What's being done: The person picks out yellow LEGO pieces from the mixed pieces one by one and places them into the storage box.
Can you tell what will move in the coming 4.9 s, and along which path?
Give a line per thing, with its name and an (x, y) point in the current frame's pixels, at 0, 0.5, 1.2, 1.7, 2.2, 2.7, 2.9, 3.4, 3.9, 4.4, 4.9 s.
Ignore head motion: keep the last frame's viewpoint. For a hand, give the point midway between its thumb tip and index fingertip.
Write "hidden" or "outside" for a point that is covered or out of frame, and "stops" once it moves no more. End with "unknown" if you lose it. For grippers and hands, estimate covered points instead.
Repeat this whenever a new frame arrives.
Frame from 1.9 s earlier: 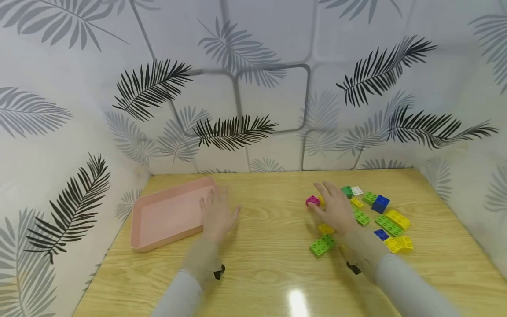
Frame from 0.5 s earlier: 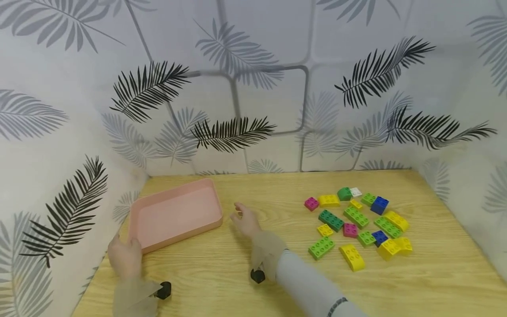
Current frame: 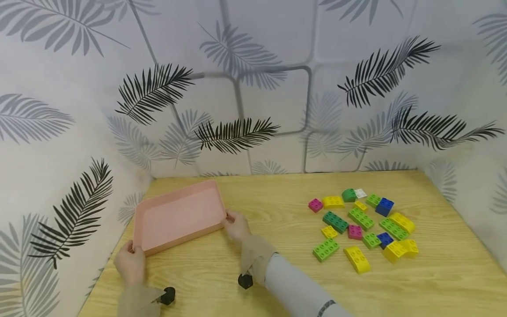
pink plastic tray: (180, 217) (180, 217) (188, 217) (197, 216) (208, 214) (218, 214) (223, 213) (238, 212) (246, 213) (252, 216) (258, 218)
left hand: (143, 237) (145, 238) (153, 236) (162, 234) (171, 230) (181, 227) (186, 226) (200, 223) (206, 223) (213, 226) (217, 228)
right hand: (227, 209) (228, 209) (237, 211) (245, 213) (256, 213) (265, 216) (270, 217) (283, 218) (290, 220) (298, 224) (304, 229)

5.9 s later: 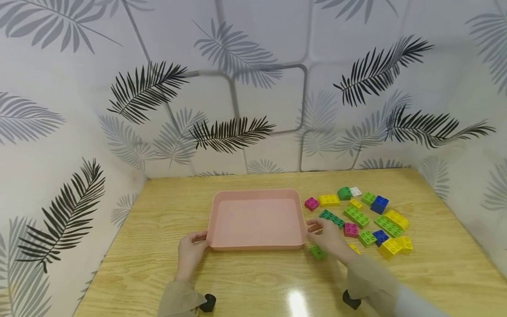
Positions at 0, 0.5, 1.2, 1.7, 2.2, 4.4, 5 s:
long curved yellow brick: (355, 249) (355, 249) (347, 250) (347, 250) (344, 242) (242, 211) (239, 212)
right hand: (304, 224) (321, 223) (336, 243) (337, 245) (335, 237) (243, 205) unknown

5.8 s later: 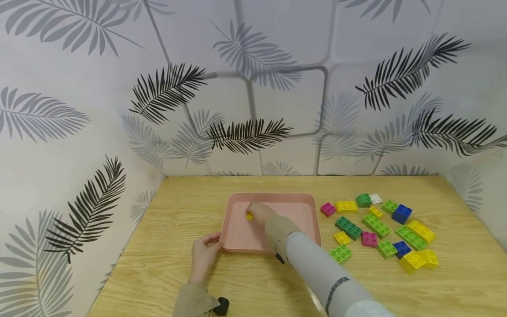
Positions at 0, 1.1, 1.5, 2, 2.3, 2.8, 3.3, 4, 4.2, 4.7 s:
small flat square yellow brick: (342, 239) (342, 239) (342, 239) (342, 239) (342, 239) (342, 239) (341, 238) (339, 237) (339, 237) (337, 227)
right hand: (250, 210) (250, 201) (264, 193) (289, 193) (305, 195) (325, 210) (327, 223) (329, 232) (329, 232) (327, 222)

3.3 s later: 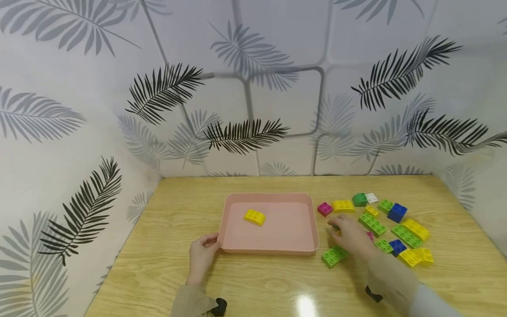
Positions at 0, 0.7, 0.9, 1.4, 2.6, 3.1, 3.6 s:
small flat square yellow brick: (338, 237) (336, 236) (336, 236) (334, 226) (301, 199) (290, 206) (279, 212)
right hand: (324, 222) (326, 232) (326, 232) (324, 222) (295, 198) unknown

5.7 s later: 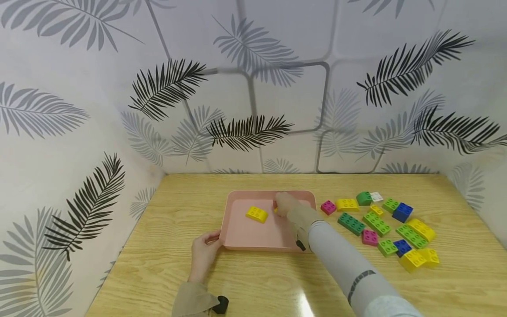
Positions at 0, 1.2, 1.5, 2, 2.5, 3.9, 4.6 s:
tall yellow brick: (413, 261) (413, 261) (413, 261) (413, 261) (413, 261) (411, 260) (402, 221)

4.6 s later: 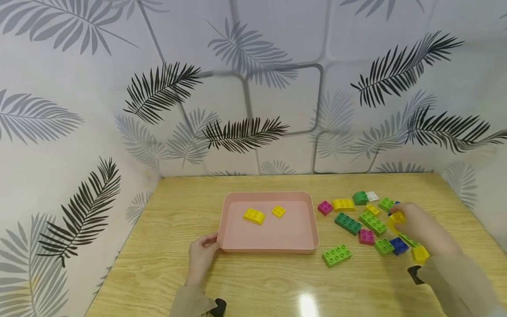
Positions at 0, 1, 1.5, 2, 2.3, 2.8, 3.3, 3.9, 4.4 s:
tall yellow brick: (396, 220) (328, 190) (303, 196) (296, 205) stops
right hand: (382, 216) (322, 189) (300, 192) (293, 197) (290, 199) (289, 201) (288, 199) (288, 185) (313, 187)

